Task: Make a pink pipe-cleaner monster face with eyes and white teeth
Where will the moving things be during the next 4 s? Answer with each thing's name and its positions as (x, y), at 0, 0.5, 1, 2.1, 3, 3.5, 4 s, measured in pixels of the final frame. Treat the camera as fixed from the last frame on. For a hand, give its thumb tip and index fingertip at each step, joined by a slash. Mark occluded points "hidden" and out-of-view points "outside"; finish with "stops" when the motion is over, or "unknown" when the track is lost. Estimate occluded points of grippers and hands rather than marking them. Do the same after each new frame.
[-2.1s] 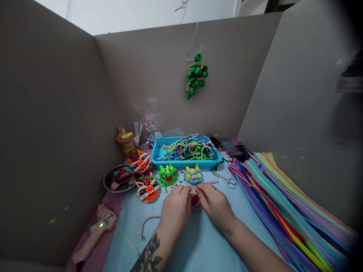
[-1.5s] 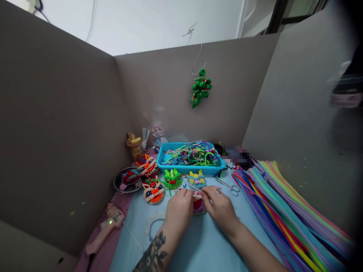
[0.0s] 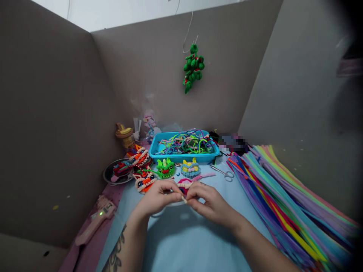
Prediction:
white pipe cleaner: (184, 199) (188, 195) (187, 184) stops
left hand: (184, 197)/(183, 201) (188, 195)/(185, 196) (188, 188)/(189, 192) (186, 184)/(185, 191) (186, 187)/(188, 191) (185, 185)/(184, 194) (187, 187)/(188, 194)
right hand: (189, 201)/(187, 204) (190, 193)/(190, 198) (194, 183)/(191, 187) (192, 185)/(186, 182) (193, 185)/(188, 186) (191, 187)/(184, 187) (190, 183)/(190, 187)

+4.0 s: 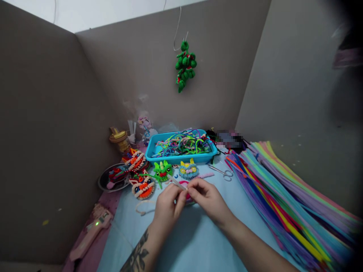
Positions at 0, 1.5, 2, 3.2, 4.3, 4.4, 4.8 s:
left hand: (184, 192)/(185, 199) (187, 191)/(190, 197) (184, 189)/(185, 193) (183, 191)/(185, 193) (182, 190)/(184, 191) stops

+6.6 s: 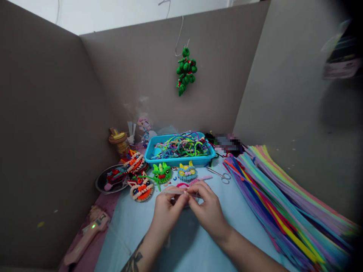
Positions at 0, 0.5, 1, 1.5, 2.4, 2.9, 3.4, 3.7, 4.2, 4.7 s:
left hand: (187, 194)/(190, 196) (183, 194)/(186, 194) (181, 193)/(183, 191) (179, 190)/(184, 191) (184, 191)/(183, 194) (179, 190)/(182, 191) (179, 189)/(179, 190) (178, 189)/(179, 193) (178, 189)/(181, 194) (181, 191)/(184, 193)

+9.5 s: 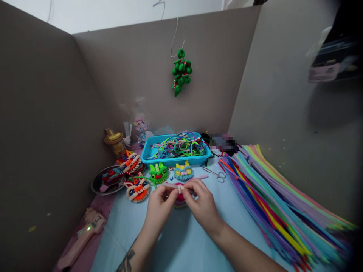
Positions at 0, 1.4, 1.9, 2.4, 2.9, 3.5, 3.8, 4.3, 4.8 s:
right hand: (185, 190)/(183, 192) (180, 193)/(179, 197) (181, 190)/(179, 193) (184, 190)/(182, 194) (184, 191)/(184, 198) (184, 189)/(182, 183) (187, 187)/(186, 185) (188, 189)/(188, 189) (182, 195)/(178, 187)

